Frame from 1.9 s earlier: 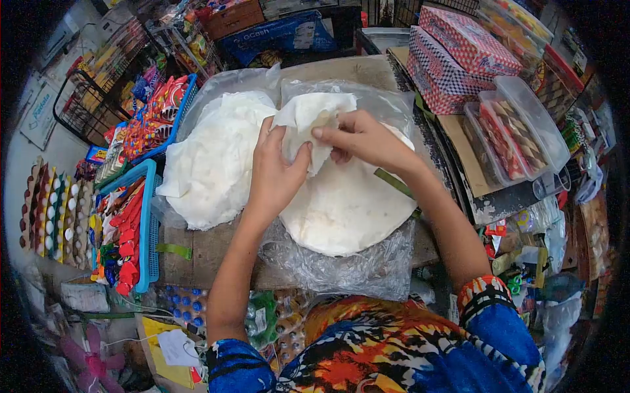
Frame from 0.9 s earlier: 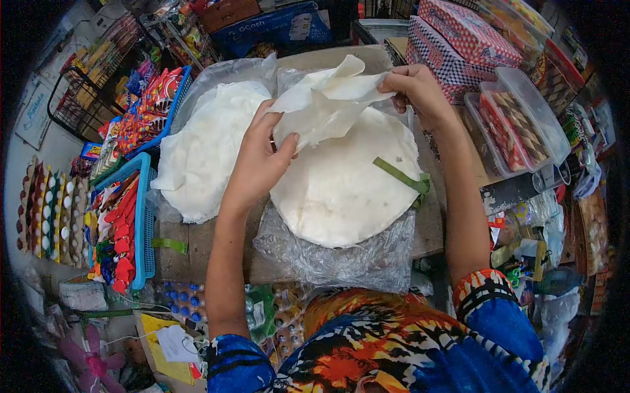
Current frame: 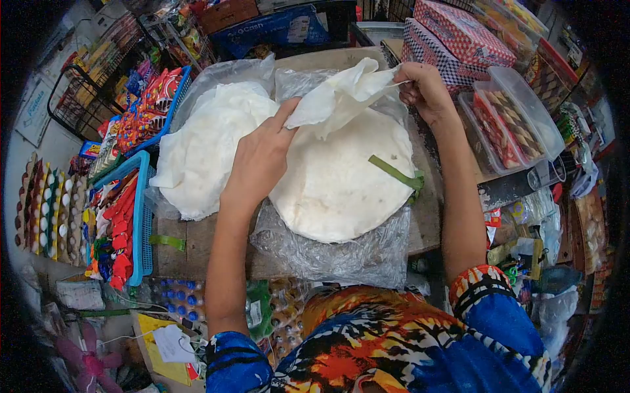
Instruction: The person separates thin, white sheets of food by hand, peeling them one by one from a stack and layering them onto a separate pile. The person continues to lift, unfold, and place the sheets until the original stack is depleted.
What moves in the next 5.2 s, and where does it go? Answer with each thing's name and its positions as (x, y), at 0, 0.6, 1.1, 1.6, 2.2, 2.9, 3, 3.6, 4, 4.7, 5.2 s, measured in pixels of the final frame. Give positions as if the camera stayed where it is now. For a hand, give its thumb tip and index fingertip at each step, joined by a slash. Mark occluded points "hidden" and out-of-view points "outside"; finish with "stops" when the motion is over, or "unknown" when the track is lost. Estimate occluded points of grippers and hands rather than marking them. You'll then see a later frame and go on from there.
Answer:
thin white wrapper sheet: (330, 101) (310, 99) (297, 111) (301, 103) (303, 119) (272, 116) (252, 90) (254, 111) (290, 141) (299, 150) (258, 114)
thin white wrapper sheet: (345, 94) (321, 101) (307, 108) (313, 97) (325, 115) (333, 104) (342, 78) (343, 99) (344, 124) (332, 143) (345, 92)
left hand: (284, 136)/(294, 128) (303, 127)/(285, 96) (281, 118)/(278, 106) (306, 139)/(314, 110) (270, 135)/(284, 120) (247, 115)/(247, 113) (221, 106)/(223, 105) (197, 101)/(213, 89) (278, 125)/(274, 111) (287, 121)/(287, 112) (227, 97)/(227, 100)
right hand: (397, 74)/(398, 79) (368, 85)/(376, 92) (335, 140)/(330, 129) (330, 118)/(321, 114) (361, 136)/(354, 131) (384, 83)/(381, 80) (399, 65)/(392, 61) (392, 71)/(379, 60) (367, 69)/(355, 83) (324, 108)/(326, 108) (362, 58)/(357, 57)

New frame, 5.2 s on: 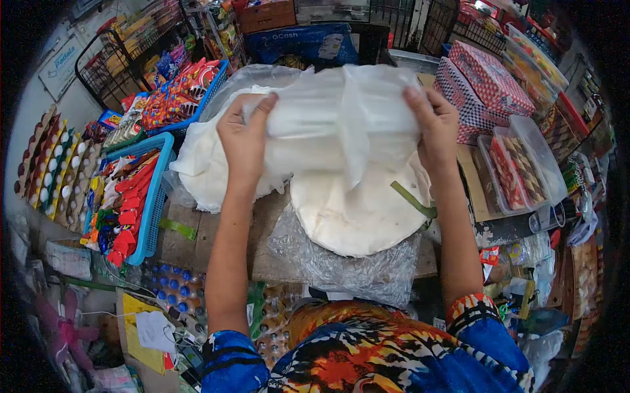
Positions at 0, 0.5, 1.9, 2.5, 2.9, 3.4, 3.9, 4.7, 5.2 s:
thin white wrapper sheet: (303, 123) (268, 110) (229, 133) hidden hidden hidden hidden hidden hidden
thin white wrapper sheet: (379, 118) (390, 102) (444, 124) (223, 118) (245, 147) stops
green leaf strip: (411, 198) (411, 198) (411, 198) (411, 198) (411, 198) (413, 199) (431, 181) (456, 155) (456, 155)
round stack of white wrappers: (360, 198) (360, 198) (360, 198) (360, 198) (360, 198) (360, 198) (360, 198) (382, 183) (385, 191)
left hand: (278, 100)/(275, 102) (206, 99)/(205, 98) (180, 113)/(179, 116) (160, 124)/(161, 112) (154, 121)/(151, 115) (386, 234)/(400, 209) (387, 251)/(401, 223) (398, 224)/(402, 211) (414, 233)/(405, 217)
right hand: (407, 92)/(401, 90) (460, 84)/(451, 79) (484, 89)/(472, 76) (183, 52)/(202, 53) (230, 78)/(236, 66) (432, 219)/(433, 203) (480, 141)/(485, 134) (439, 210)/(442, 215) (426, 215)/(428, 215)

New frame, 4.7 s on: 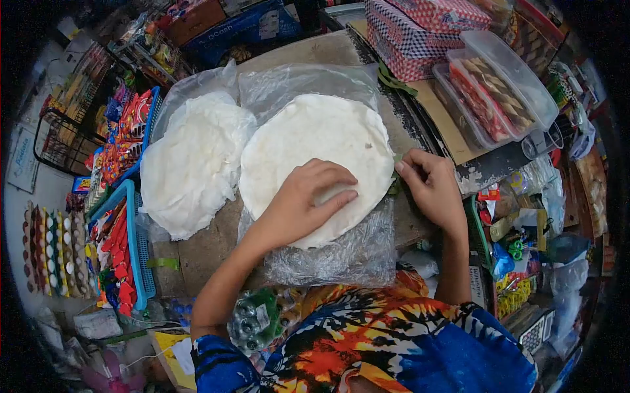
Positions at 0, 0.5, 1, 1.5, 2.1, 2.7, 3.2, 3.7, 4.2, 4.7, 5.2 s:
short green leaf strip: (398, 160) (372, 188) (364, 181) (308, 143) (309, 155) (420, 126) hidden hidden hidden hidden hidden
round stack of white wrappers: (317, 162) (312, 173) (308, 175) (326, 175) (315, 210) stops
thin bunch of white wrappers: hidden hidden (306, 172) (294, 175) (279, 187) (282, 176) (280, 171) (248, 169) (226, 163) (85, 242) (271, 175)
left hand: (352, 201)/(353, 184) (372, 207)/(359, 189) (360, 194)/(356, 189) (307, 143)/(311, 149) (315, 158)/(317, 164) (319, 178)/(313, 169) (325, 156)/(316, 146) (212, 165)/(215, 156) (183, 164)/(198, 160) (47, 234)/(59, 202) (317, 136)/(318, 151)
right hand: (401, 168)/(408, 172) (378, 184)/(381, 183) (380, 193)/(380, 188) (376, 192)/(378, 188) (333, 181)/(336, 166) (420, 135)/(423, 125) (361, 187)/(349, 177) (357, 176)/(350, 170) (286, 161)/(274, 138) (306, 159)/(294, 136) (348, 127)/(336, 115)

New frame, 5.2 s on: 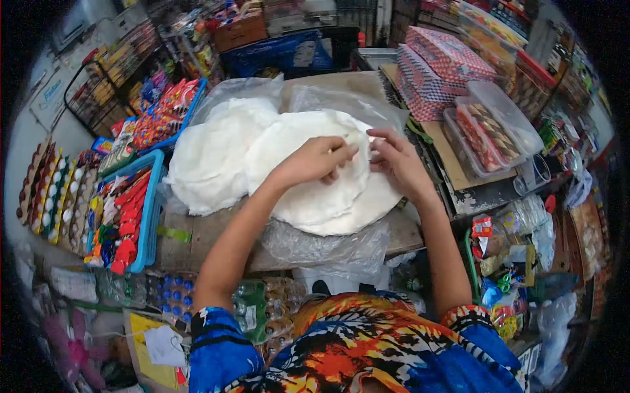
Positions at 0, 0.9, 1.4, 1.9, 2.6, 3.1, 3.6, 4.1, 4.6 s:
thin bunch of white wrappers: (307, 167) (302, 169) (312, 149) (309, 160) (322, 141) (312, 131) (359, 115) (387, 113) (333, 152)
thin white wrapper sheet: hidden hidden hidden hidden (313, 164) (305, 153) (250, 111) (228, 147) (212, 148)
left hand: (352, 142)/(348, 157) (336, 150)/(330, 151) (291, 131)/(286, 130) (328, 149)/(316, 129) (301, 137)/(295, 138) (313, 124)/(316, 110) (215, 102)/(207, 107) (176, 136)/(162, 129) (302, 135)/(299, 121)
right hand: (375, 141)/(366, 133) (351, 145)/(364, 121) (363, 153)/(362, 127) (329, 129)/(333, 123) (350, 123)/(352, 110) (340, 121)/(338, 111) (401, 84)/(400, 86) (407, 79)/(400, 82) (375, 95)/(375, 91)

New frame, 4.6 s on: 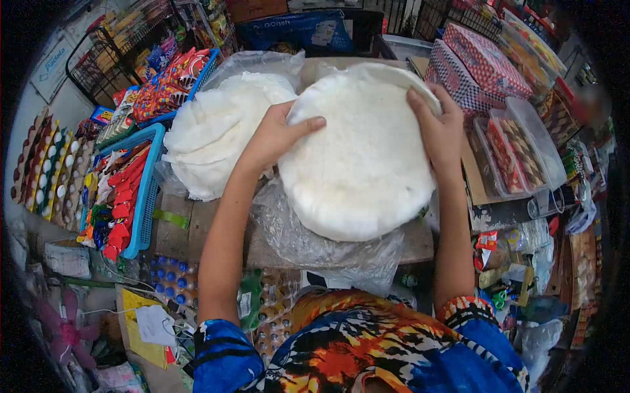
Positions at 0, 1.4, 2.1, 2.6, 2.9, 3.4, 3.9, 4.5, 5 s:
thin bunch of white wrappers: (358, 149) (367, 159) (365, 150) (351, 144) (346, 114) (332, 135) (333, 160) (429, 115) (343, 140)
thin bunch of white wrappers: hidden hidden hidden (306, 175) (280, 125) (298, 162) (274, 172) (150, 161) (157, 117)
left hand: (327, 126)/(322, 108) (325, 166)/(319, 154) (312, 139)/(303, 144) (314, 138)/(313, 105) (269, 106)/(271, 102) (301, 123)/(308, 115) (279, 111)/(277, 104) (109, 124)/(122, 115) (134, 40)/(157, 10)
right hand: (415, 94)/(414, 88) (335, 146)/(333, 153) (358, 133)/(357, 145) (348, 156)/(347, 158) (398, 121)/(398, 130) (344, 116)/(361, 94) (326, 97)/(327, 89) (448, 73)/(439, 72) (379, 60)/(379, 62)

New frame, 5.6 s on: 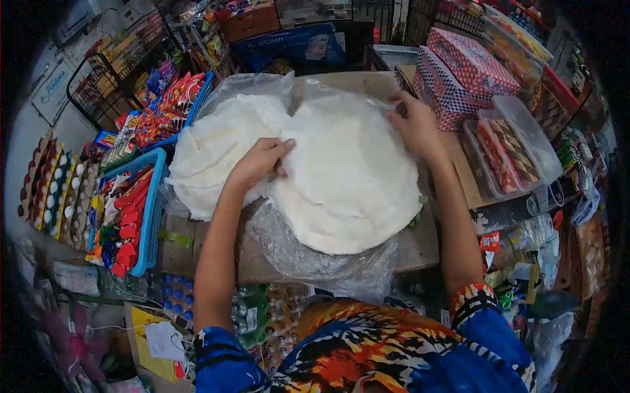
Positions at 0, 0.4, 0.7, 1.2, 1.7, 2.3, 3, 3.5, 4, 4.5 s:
thin bunch of white wrappers: (349, 162) (340, 160) (347, 159) (335, 151) (331, 151) (330, 155) (326, 143) (329, 160) (327, 163) (324, 150)
left hand: (292, 134)/(294, 144) (292, 143)/(294, 151) (309, 145)/(310, 153) (304, 139)/(302, 148) (314, 148)/(314, 157) (311, 148)/(301, 153) (290, 133)/(276, 149) (319, 159)/(320, 161) (310, 151)/(313, 152) (294, 137)/(294, 145)
right hand: (385, 113)/(388, 103) (334, 141)/(334, 137) (310, 156)/(317, 153) (337, 134)/(343, 138) (319, 147)/(333, 158) (337, 150)/(346, 152) (360, 131)/(367, 134) (332, 143)/(343, 137) (335, 145)/(341, 148) (353, 128)/(360, 136)

